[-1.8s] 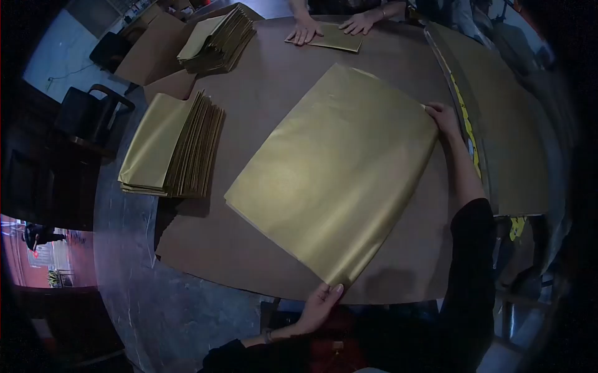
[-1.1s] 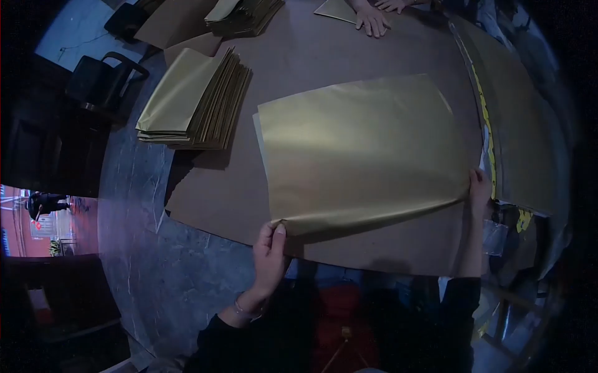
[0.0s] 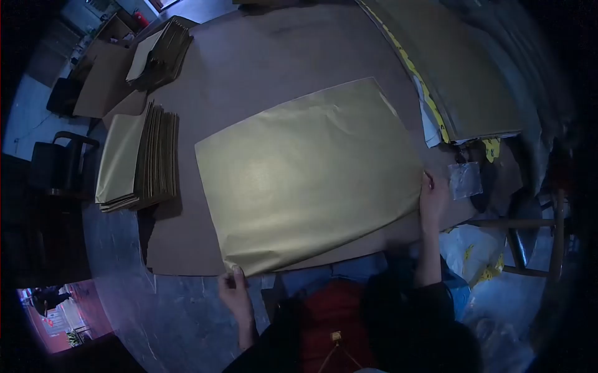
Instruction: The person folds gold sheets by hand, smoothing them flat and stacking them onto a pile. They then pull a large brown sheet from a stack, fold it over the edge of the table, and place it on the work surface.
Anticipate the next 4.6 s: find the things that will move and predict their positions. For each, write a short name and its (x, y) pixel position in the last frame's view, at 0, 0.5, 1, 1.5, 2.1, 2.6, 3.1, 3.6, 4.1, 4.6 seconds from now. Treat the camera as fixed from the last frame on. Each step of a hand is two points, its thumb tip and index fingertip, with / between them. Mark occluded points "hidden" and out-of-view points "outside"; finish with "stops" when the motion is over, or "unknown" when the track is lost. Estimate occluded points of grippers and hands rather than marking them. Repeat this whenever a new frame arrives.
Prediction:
gold paper sheet: (313, 175) (311, 174) (305, 177) (312, 174) (317, 178) (314, 179) (314, 177) (316, 174) (330, 177) (339, 175)
left hand: (237, 268)/(239, 274) (240, 267)/(236, 277) (240, 268)/(234, 278) (240, 268)/(232, 279) (255, 266)/(271, 249) (287, 255)/(283, 233) (296, 247)/(284, 229) (319, 246)/(296, 221) (313, 243)/(295, 220) (317, 247)/(294, 221)
right hand: (426, 176)/(429, 171) (427, 176)/(427, 170) (426, 176)/(427, 170) (427, 176)/(429, 171) (426, 175)/(427, 169) (426, 175)/(428, 169) (428, 176)/(430, 169) (428, 177)/(429, 173) (320, 246)/(320, 219) (370, 206)/(382, 173)

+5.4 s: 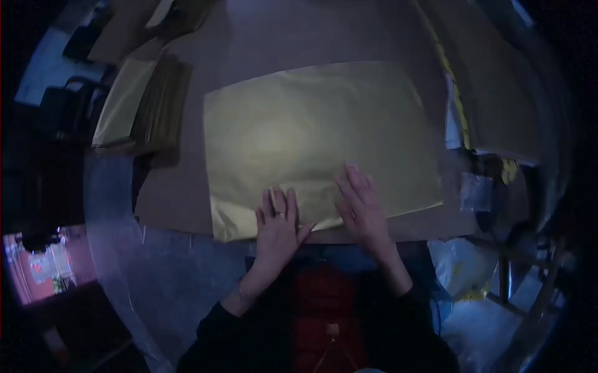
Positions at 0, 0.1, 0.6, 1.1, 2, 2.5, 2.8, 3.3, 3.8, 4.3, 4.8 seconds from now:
gold paper sheet: (320, 145) (312, 147) (293, 163) (297, 159) (309, 156) (311, 151) (308, 147) (307, 136) (314, 126) (320, 125) (264, 116)
left hand: (310, 222)/(289, 190) (310, 222)/(288, 191) (273, 226)/(259, 198) (248, 230)/(235, 204) (238, 230)/(198, 221) (228, 233)/(238, 241) (218, 228)/(228, 236) (212, 205)/(204, 204) (325, 234)/(319, 201) (341, 236)/(326, 204) (340, 236)/(336, 213)

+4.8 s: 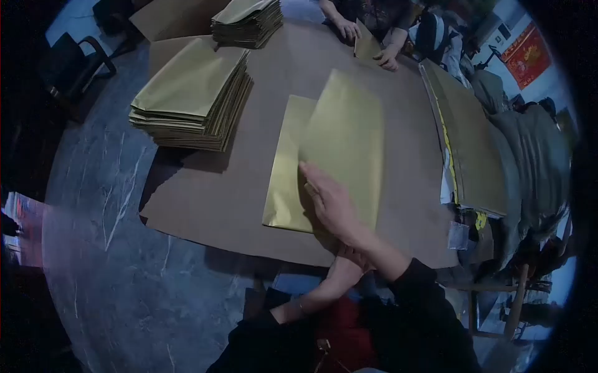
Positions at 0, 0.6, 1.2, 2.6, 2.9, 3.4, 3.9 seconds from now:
gold paper sheet: (341, 154) (324, 166) stops
right hand: (307, 188)/(305, 165) (283, 224)/(274, 202) (280, 224)/(271, 202) (279, 226)/(269, 201) stops

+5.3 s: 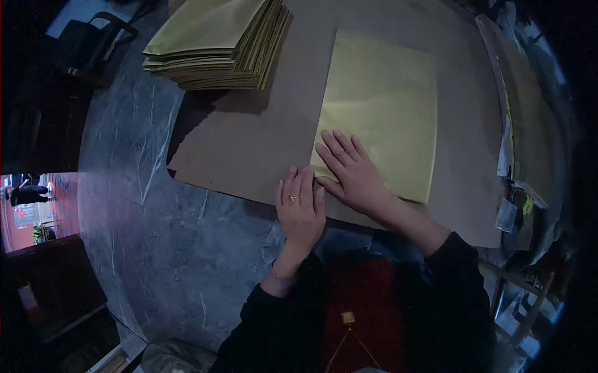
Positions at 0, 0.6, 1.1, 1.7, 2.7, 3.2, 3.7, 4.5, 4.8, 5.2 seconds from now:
gold paper sheet: (378, 114) (385, 113) (388, 112) (391, 110) (388, 115) (396, 119) (394, 118) (387, 110) stops
left hand: (320, 188)/(308, 170) (320, 189)/(315, 170) (327, 176)/(322, 170) (386, 185)/(359, 152) (395, 191)/(373, 148) (394, 190)/(374, 147) (394, 182)/(376, 147) (411, 211)/(423, 193) (413, 205)/(418, 188) (415, 204)/(419, 190)
right hand: (321, 180)/(320, 145) (322, 180)/(321, 146) (369, 140)/(368, 114) (380, 129)/(381, 103) (420, 71)/(426, 59) (419, 156)/(431, 135) (421, 193)/(429, 167) (434, 74)/(431, 60) (430, 81)/(434, 64) (428, 164)/(430, 139)

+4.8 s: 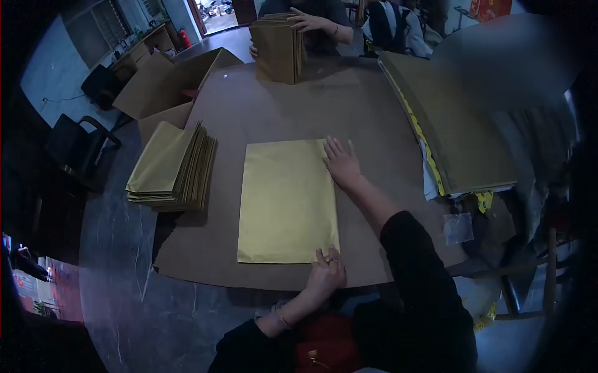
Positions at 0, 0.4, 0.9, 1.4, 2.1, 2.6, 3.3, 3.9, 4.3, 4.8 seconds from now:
gold paper sheet: (289, 199) (289, 200) (290, 199) (289, 200) (290, 199) (289, 199) (292, 205) (296, 211) (304, 220) (307, 231)
left hand: (332, 264)/(332, 250) (334, 262)/(334, 250) (336, 262)/(335, 249) (336, 264)/(337, 250) (337, 256)/(336, 248) (339, 254)/(340, 241) (339, 263)/(343, 248) (342, 247)/(342, 237) (357, 260)/(360, 246) (266, 298)/(269, 259)
right hand: (325, 158)/(326, 140) (336, 227)/(332, 207) (411, 86)/(411, 74) (402, 89)/(398, 71) (408, 92)/(408, 78) (403, 96)/(396, 79) (321, 181)/(315, 163) (336, 219)/(324, 215) (352, 250)/(334, 237) (362, 247)/(341, 239)

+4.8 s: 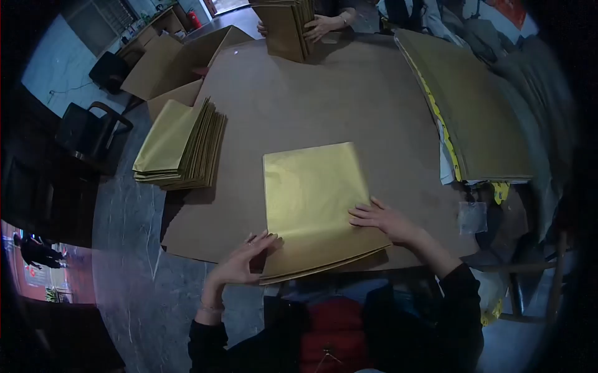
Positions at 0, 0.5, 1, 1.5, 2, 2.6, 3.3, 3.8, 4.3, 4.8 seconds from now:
gold paper sheet: (316, 210) (319, 216) (311, 183) (312, 182) stops
left hand: (270, 279)/(275, 238) (275, 239)/(286, 219) (271, 218)/(266, 223) (271, 210)/(268, 218) (275, 211)/(266, 219) (276, 210)/(267, 219) (275, 210)/(265, 217) (277, 212)/(266, 216) (276, 212)/(266, 214) (303, 182)/(289, 160)
right hand: (373, 230)/(351, 220) (368, 233)/(350, 219) (362, 192)/(369, 199) (363, 180)/(372, 187) (363, 180)/(371, 180) (362, 172)/(363, 155) stops

